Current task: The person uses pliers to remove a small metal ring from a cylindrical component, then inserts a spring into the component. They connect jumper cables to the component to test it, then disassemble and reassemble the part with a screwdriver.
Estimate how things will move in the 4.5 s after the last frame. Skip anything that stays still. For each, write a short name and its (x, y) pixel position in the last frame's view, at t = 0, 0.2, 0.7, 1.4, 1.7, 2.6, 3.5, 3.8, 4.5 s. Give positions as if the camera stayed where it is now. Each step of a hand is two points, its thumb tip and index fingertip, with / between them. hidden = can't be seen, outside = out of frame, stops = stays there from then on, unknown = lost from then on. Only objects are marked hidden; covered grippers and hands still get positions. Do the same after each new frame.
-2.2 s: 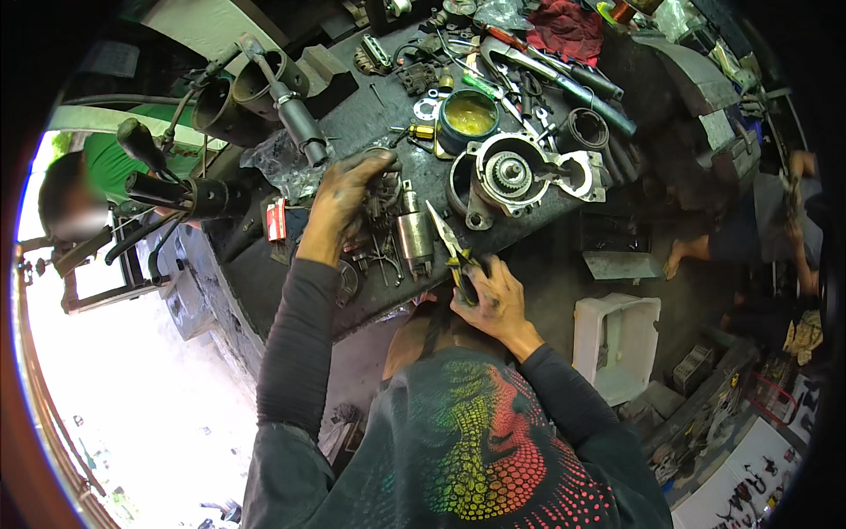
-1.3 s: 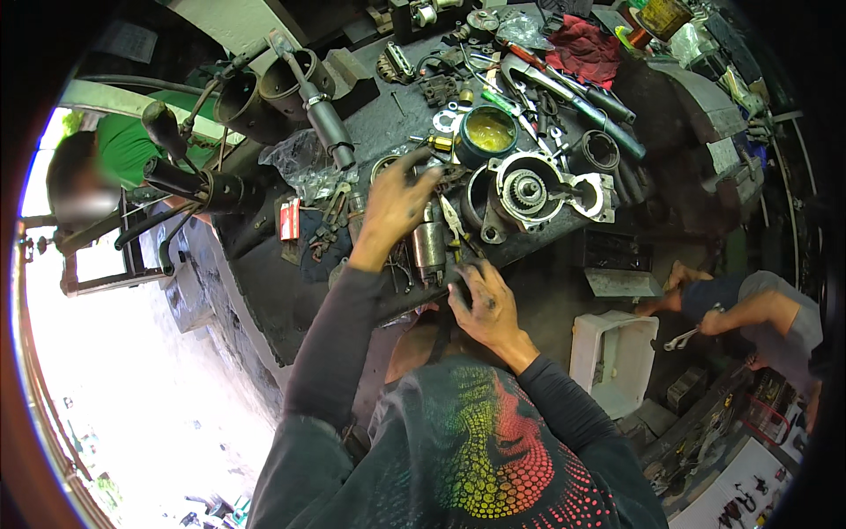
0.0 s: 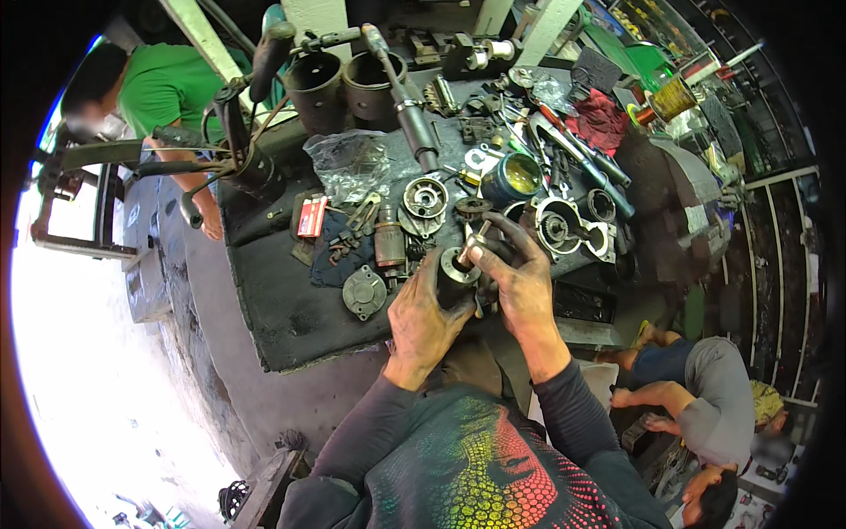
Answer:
cylindrical starter solenoid body: (453, 274) (464, 293) (487, 317) (500, 347) (507, 344) (524, 366) (582, 423) (582, 422) (554, 370)
metal solenoid plunger: (471, 250) (489, 271) (515, 309) (608, 319) hidden hidden hidden hidden hidden
small coil spring: hidden hidden hidden (502, 348) (519, 340) (597, 325) stops
left hand: (470, 304)/(436, 248) (477, 323)/(450, 263) (493, 348)/(482, 288) (510, 374)/(497, 308) (516, 370)/(509, 309) (533, 386)/(532, 323) (581, 447)/(601, 395) (577, 446)/(599, 393) (559, 391)/(562, 323)
right hand: (472, 254)/(483, 219) (481, 287)/(503, 245) (510, 327)/(536, 290) (596, 330)/(597, 290) (524, 367)/(535, 331) (623, 320)/(608, 312) stops

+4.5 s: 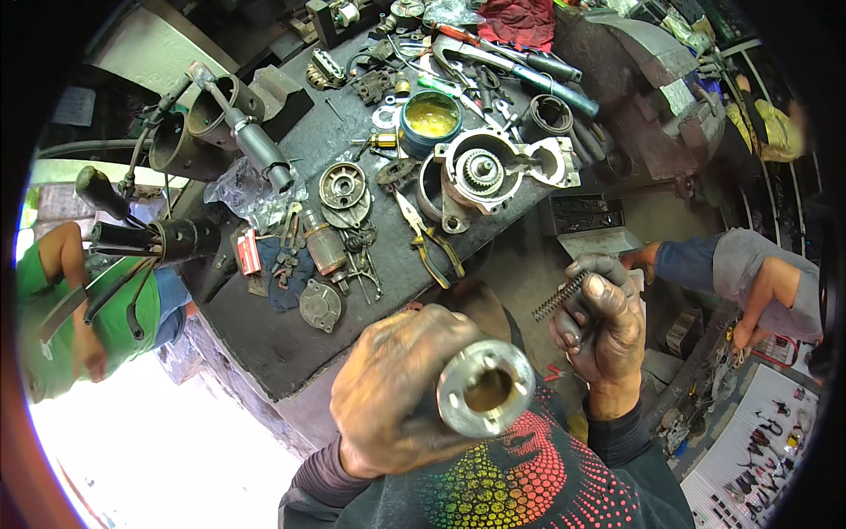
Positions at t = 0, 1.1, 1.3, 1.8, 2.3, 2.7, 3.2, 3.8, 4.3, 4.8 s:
cylindrical starter solenoid body: (482, 389) (460, 369) (461, 374) (469, 367) (478, 357) (484, 353) (485, 349) (491, 349) (499, 367) (440, 381)
metal solenoid plunger: hidden hidden hidden hidden (578, 307) (540, 310) (534, 313) (531, 306) (555, 325) (701, 443)
small coil spring: (559, 298) (527, 356) (496, 380) (488, 365) (483, 354) (491, 346) (503, 336) (518, 322) (508, 359) (447, 374)
left hand: (502, 408)/(472, 336) (480, 398)/(446, 325) (486, 394)/(452, 330) (496, 390)/(466, 322) (492, 382)/(470, 313) (494, 380)/(477, 309) (489, 377)/(481, 305) (501, 381)/(488, 298) (498, 400)/(494, 320) (468, 410)/(446, 335)
right hand: (594, 282)/(570, 269) (544, 367)/(542, 327) (508, 409)/(516, 365) (492, 396)/(487, 357) (577, 328)/(578, 281) (566, 311)/(550, 282) (559, 312)/(544, 278) (565, 289)/(533, 281) (597, 306)/(556, 291) (742, 489)/(745, 399)

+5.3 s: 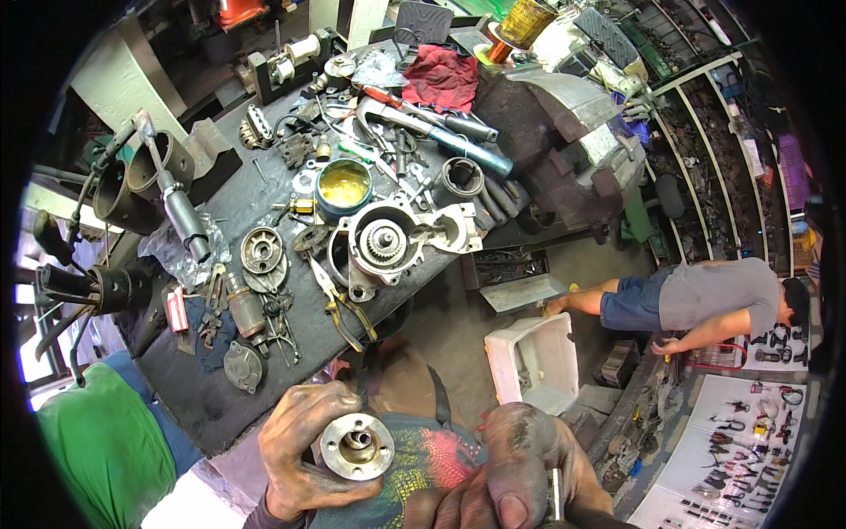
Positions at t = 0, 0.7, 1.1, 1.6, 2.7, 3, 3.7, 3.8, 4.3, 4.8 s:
cylindrical starter solenoid body: (356, 447) (372, 436) (385, 428) (399, 421) (391, 409) (395, 390) (369, 382) (365, 380) (346, 374) (334, 467)
metal solenoid plunger: (556, 513) (451, 450) (468, 420) (446, 399) (423, 376) (412, 353) hidden hidden hidden (347, 425)
small coil spring: (361, 439) (378, 432) (390, 425) (419, 409) hidden hidden hidden hidden hidden hidden
dark cylindrical motor housing with lead: (460, 179) (460, 179) (460, 179) (460, 179) (460, 179) (460, 179) (489, 213) (493, 219) (514, 247) (459, 409)
left hand: (380, 466)/(353, 402) (388, 456)/(369, 394) (397, 451)/(373, 386) (412, 448)/(395, 378) (416, 441)/(379, 336) (412, 424)/(402, 315) (429, 328)/(406, 273) (436, 314)/(412, 265) (366, 364)/(379, 311) (339, 480)/(359, 379)
right hand: outside/(523, 500) (408, 453)/(403, 426) (447, 453)/(444, 388) (465, 416)/(472, 356) (416, 449)/(435, 318) (401, 401)/(417, 310) (421, 187)/(433, 154) (410, 164)/(418, 144) (486, 257)/(526, 234) (452, 417)/(486, 398)

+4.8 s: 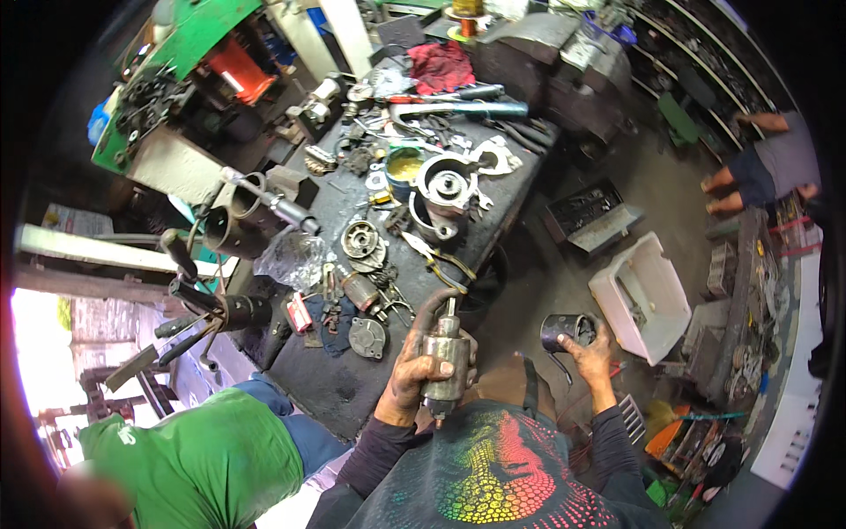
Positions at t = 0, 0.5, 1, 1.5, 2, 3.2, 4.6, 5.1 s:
cylindrical starter solenoid body: (446, 369) (559, 409) (535, 411) (545, 390) (550, 376) (396, 376) (378, 389) (384, 380)
metal solenoid plunger: (449, 324) (572, 380) hidden hidden hidden (430, 360) hidden hidden
dark cylindrical motor housing with lead: (567, 332) (564, 407) (551, 395) (559, 393) stops
left hand: (449, 371)/(453, 290) (572, 399)/(573, 371) (541, 401)/(536, 406) (555, 375)/(552, 378) (544, 337)/(557, 345) (411, 381)/(384, 359) (408, 386)/(380, 369) (419, 386)/(390, 359)
right hand: (560, 338)/(588, 315) (556, 404)/(574, 404) (542, 393)/(558, 394) (561, 385)/(569, 383) (543, 402)/(556, 350) (422, 325)/(405, 304) (379, 287)/(380, 281) (373, 289)/(373, 274)

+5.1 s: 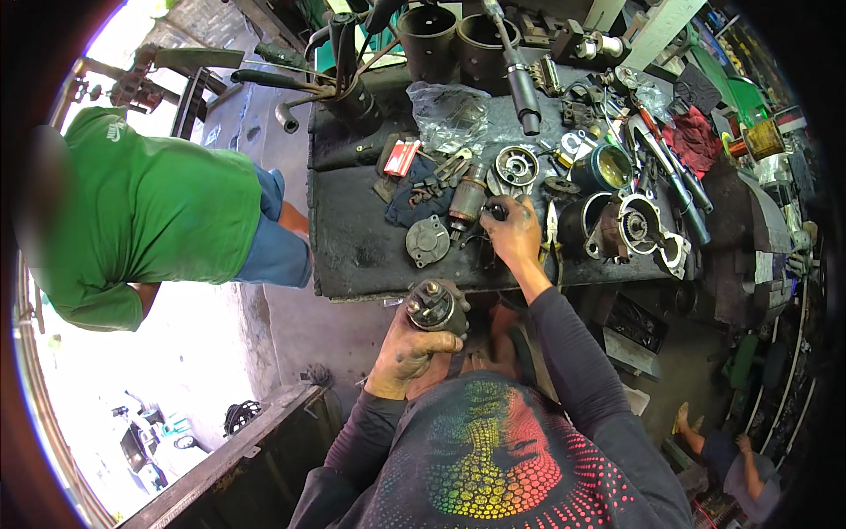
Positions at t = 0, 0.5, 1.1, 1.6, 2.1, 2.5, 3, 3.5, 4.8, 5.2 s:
cylindrical starter solenoid body: (434, 307) (488, 328) (484, 458) (461, 454) (477, 385) (477, 384) (472, 383) (471, 383) (471, 386) (470, 379)
red jumper cable clamp: (526, 439) (526, 439) (526, 439) (526, 439) (526, 439) (529, 440) (528, 440) (507, 446) (455, 387) (456, 383)
left hand: (458, 345)/(457, 296) (484, 359)/(503, 319) (461, 469)/(489, 462) (442, 446)/(457, 447) (466, 390)/(476, 389) (467, 390)/(479, 388) (463, 389)/(476, 388) (463, 390)/(474, 388) (466, 391)/(475, 390) (476, 375)/(477, 376)
right hand: (484, 216)/(495, 204) (524, 358)/(540, 324) (492, 495)/(505, 492) (461, 466)/(464, 464) (499, 424)/(497, 435) (533, 426)/(527, 442) (531, 427)/(524, 440) (499, 450)/(501, 447) (446, 387)/(452, 376) (449, 381)/(456, 372)

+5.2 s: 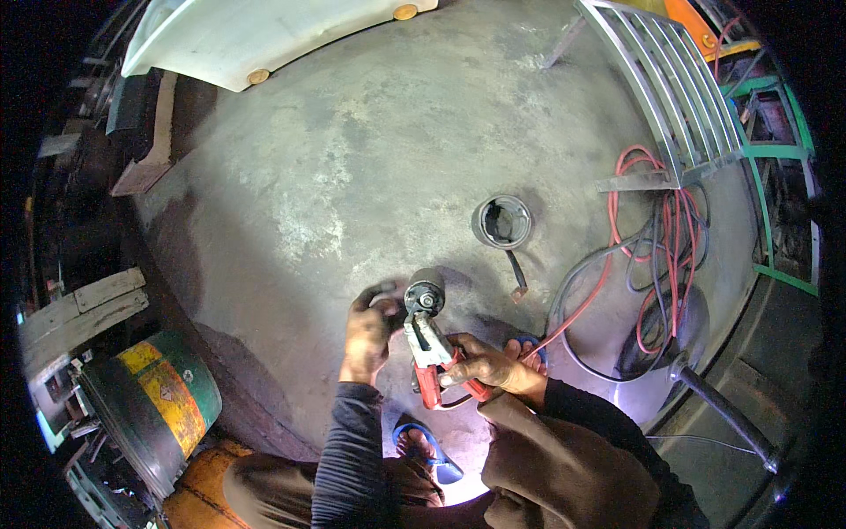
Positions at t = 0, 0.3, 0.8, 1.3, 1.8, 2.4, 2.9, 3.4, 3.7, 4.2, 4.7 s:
cylindrical starter solenoid body: (424, 295) (407, 306) (389, 315) (387, 312) (384, 300) (423, 303) (458, 299) (468, 301) stops
red jumper cable clamp: (438, 358) (423, 361) (411, 371) (410, 371) (399, 363) (439, 361) (462, 356) stops
black jumper cable clamp: hidden hidden (560, 442) (560, 442) (560, 442) (622, 434) (501, 253) (441, 267) (443, 260) (445, 268) (449, 267)
left hand: (399, 294)/(408, 280) (388, 280)/(406, 273) (375, 280)/(398, 290) (375, 277)/(404, 293) (373, 271)/(395, 289) (422, 267)/(431, 282) (443, 270)/(459, 276) (436, 276)/(458, 269) stops
right hand: (445, 381)/(425, 349) (419, 382)/(418, 366) (657, 249)/(653, 247) (687, 266)/(689, 267) (562, 436)/(553, 444) (614, 424)/(613, 419) (560, 295)/(556, 245) (477, 297)/(463, 259) (481, 296)/(467, 262) (496, 291)/(470, 265) (496, 291)/(472, 263)

